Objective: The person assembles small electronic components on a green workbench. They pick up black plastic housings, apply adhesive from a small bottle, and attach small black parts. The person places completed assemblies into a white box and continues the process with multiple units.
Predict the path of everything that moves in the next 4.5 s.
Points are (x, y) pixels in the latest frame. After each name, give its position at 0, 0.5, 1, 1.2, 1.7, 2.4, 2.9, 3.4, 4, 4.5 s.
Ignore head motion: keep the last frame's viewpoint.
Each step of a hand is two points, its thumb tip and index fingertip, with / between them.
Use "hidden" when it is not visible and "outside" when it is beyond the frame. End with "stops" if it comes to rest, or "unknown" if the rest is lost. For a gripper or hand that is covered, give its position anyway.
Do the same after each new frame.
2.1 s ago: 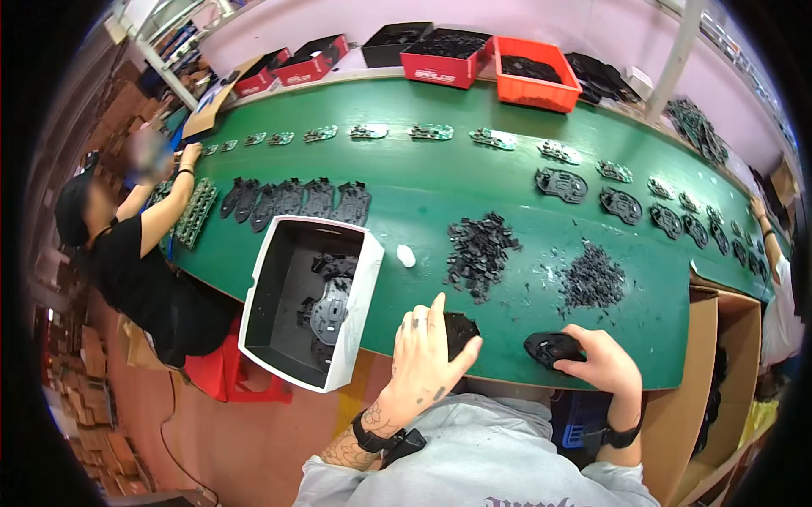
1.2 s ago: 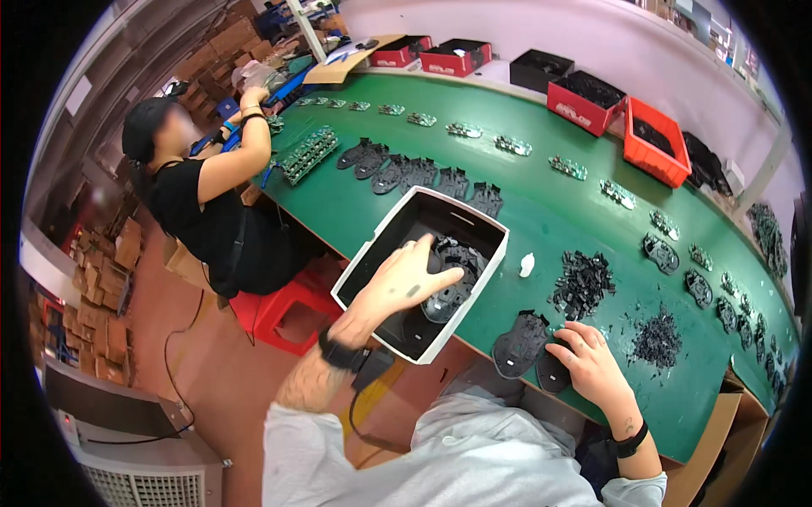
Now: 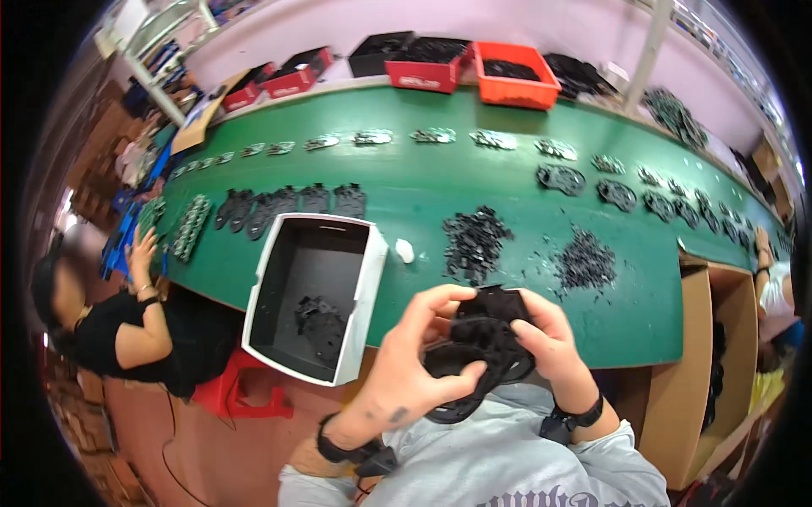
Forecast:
black mouse base housing: (472, 355) (552, 327) (550, 318) (539, 322) stops
black mouse base housing: (495, 330) (594, 342) (588, 329) stops
black mouse base housing: (459, 384) (536, 351) (527, 348) (520, 355) (605, 328) (620, 323) stops
black mouse base housing: (321, 327) (321, 327) (321, 327) (321, 327) (321, 327) (321, 327) (310, 305) (537, 325) (642, 325) (650, 322)
black mouse base housing: hidden hidden hidden hidden hidden (328, 335) (313, 311) (517, 323) (572, 351) (677, 329)
left hand: (471, 358)/(461, 283) (542, 323)/(544, 300) (530, 322)/(537, 297) (529, 343)/(539, 315) (595, 336)/(595, 285) (315, 336)/(300, 289) (303, 304)/(294, 282) (531, 335)/(522, 291) (566, 334)/(577, 317) (578, 324)/(580, 271)
right hand: (508, 328)/(495, 286) (603, 342)/(619, 322) (552, 342)/(552, 321) (547, 337)/(543, 317) (614, 343)/(616, 335) (646, 322)/(651, 314) (627, 312)/(626, 302) (549, 327)/(549, 303) (652, 318)/(662, 319) (675, 325)/(684, 314)

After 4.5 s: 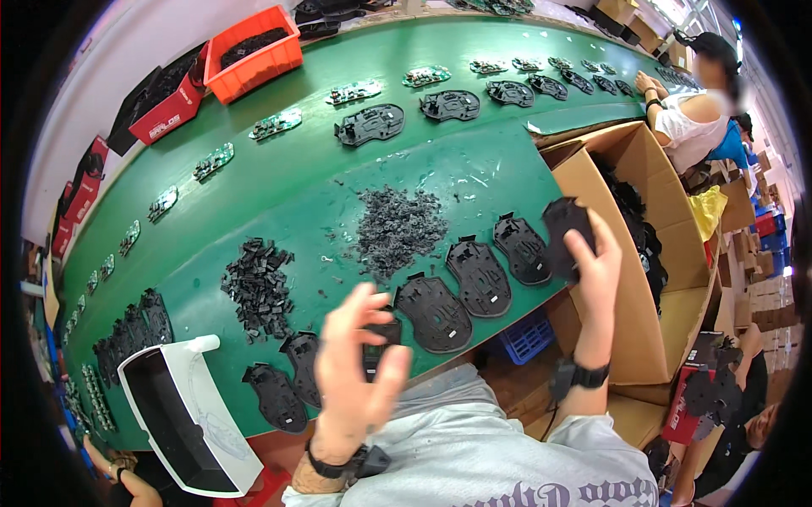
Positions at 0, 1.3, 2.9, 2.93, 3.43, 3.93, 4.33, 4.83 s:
black mouse base housing: (568, 237) (557, 222) stops
small white glue bottle: (204, 343) (371, 383) (595, 251) (594, 251) (576, 287) (575, 284) (544, 320) (535, 314)
left hand: (395, 346)/(361, 282) (366, 398)/(352, 383) (231, 407)/(208, 401) (230, 407)/(209, 401) (230, 407)/(210, 401) (225, 409)/(210, 399) (224, 417)/(208, 402) (228, 416)/(213, 402)
right hand: (563, 239)/(571, 216) (421, 342)/(387, 329) (593, 230)/(594, 246) (593, 230)/(594, 246) (571, 264)/(575, 280) (569, 262)/(574, 277) (533, 302)/(543, 307) (523, 297)/(535, 303)

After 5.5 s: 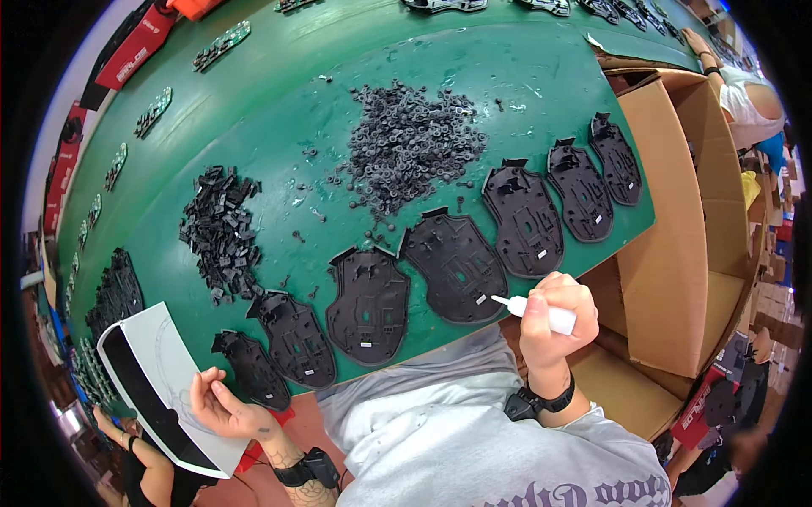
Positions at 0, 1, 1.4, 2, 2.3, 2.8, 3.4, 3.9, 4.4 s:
black mouse base housing: (252, 370) (252, 370) (252, 370) (252, 370) (252, 370) (252, 370) (252, 370) (252, 370) (268, 377)
small white glue bottle: (542, 314) (413, 376) (415, 365) (329, 403) (337, 396) (292, 412) (277, 407) (182, 342) (176, 304)
left hand: (212, 386)/(193, 371) (384, 415)/(392, 398) (388, 406)/(394, 388) (356, 423)/(348, 405) (347, 421)/(343, 406) (327, 435)/(319, 422) (306, 434)/(302, 421) (249, 390)/(233, 374) (266, 360)/(234, 344)
right hand: (521, 294)/(541, 296) (404, 354)/(416, 352) (411, 337)/(424, 343) (337, 382)/(339, 378) (346, 370)/(351, 376) (308, 389)/(310, 390) (298, 392)/(287, 390) (236, 339)/(202, 301) (214, 301)/(185, 276)

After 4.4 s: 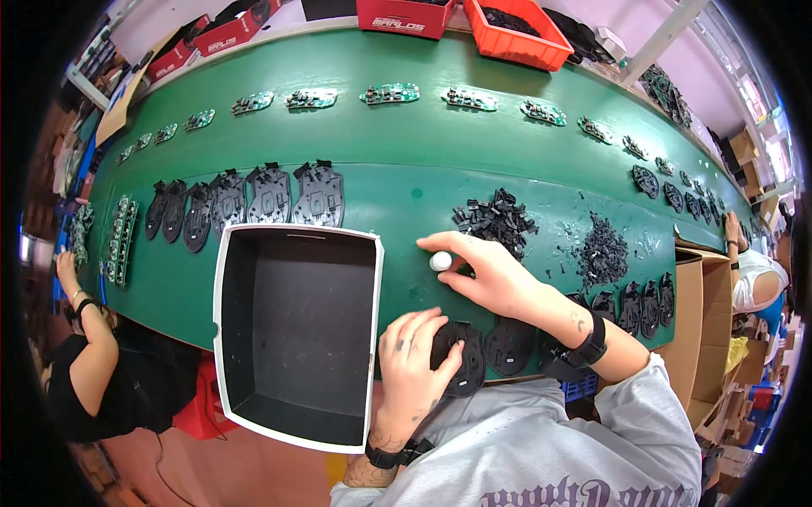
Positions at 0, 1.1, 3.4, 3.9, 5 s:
black mouse base housing: (459, 357) (467, 346) (652, 169) stops
black mouse base housing: (510, 345) (510, 345) (482, 335) (537, 287) (576, 150)
left hand: (455, 344)/(443, 321) (448, 333)/(430, 308) (465, 323)/(450, 298) (518, 294)/(494, 260) (540, 329)/(539, 304)
right hand: (445, 278)/(430, 244) (510, 319)/(513, 309) (528, 239)/(529, 234) (545, 292)/(547, 286) (562, 172)/(559, 158)

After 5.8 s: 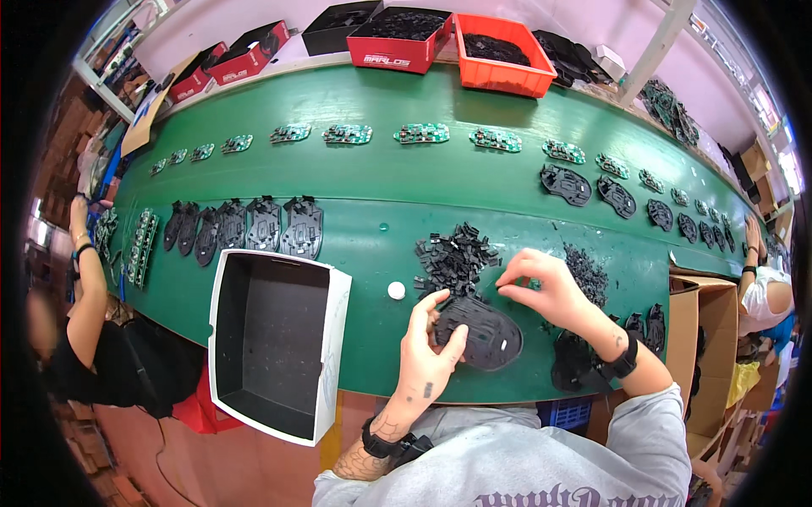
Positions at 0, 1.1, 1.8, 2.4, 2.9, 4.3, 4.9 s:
black mouse base housing: (480, 333) (500, 175) (542, 184) stops
black mouse base housing: (570, 363) (570, 363) (555, 370) (539, 379) (482, 342) (453, 174) (472, 175)
black mouse base housing: (609, 343) (609, 343) (609, 343) (609, 343) (609, 343) (609, 343) (566, 357)
left hand: (466, 332)/(446, 297) (490, 348)/(491, 317) (534, 399)/(548, 377) (532, 374)/(530, 349) (471, 344)/(450, 328) (550, 386)/(569, 367) (553, 397)/(574, 372)
right hand: (506, 296)/(505, 287) (508, 168)/(502, 156) (488, 308)/(490, 295) (499, 287)/(503, 278) (508, 312)/(495, 300) (461, 169)/(463, 154) (494, 258)/(492, 253)

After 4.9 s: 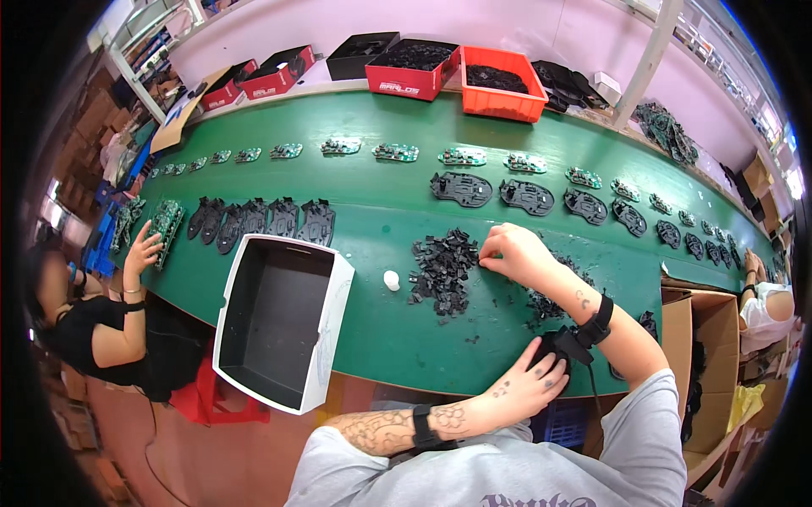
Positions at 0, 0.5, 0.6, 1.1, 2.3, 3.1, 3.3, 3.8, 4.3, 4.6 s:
black mouse base housing: (553, 355) (521, 369) (516, 365) (471, 321) (414, 187) stops
black mouse base housing: (622, 332) (622, 332) (622, 332) (622, 332) (622, 332) (622, 332) (622, 332) (615, 355) (554, 327) (488, 334)
small black plastic part: (480, 262) (487, 260) (500, 259) (487, 317) hidden hidden hidden hidden hidden hidden
left hand: (544, 402)/(564, 377) (512, 361)/(512, 332) (509, 358)/(505, 334) (468, 319)/(455, 294) outside (489, 422)/(495, 426) (556, 369)/(570, 355) (614, 338)/(615, 328) (533, 316)/(531, 292) (476, 321)/(469, 295)
right hand: (487, 263)/(486, 259) (496, 266)/(498, 260) (507, 263)/(509, 258) (492, 324)/(495, 316) (434, 181)/(437, 175) (494, 263)/(488, 253) (520, 274)/(511, 265) (645, 337)/(648, 332) (566, 326)/(571, 320) (508, 326)/(513, 308)

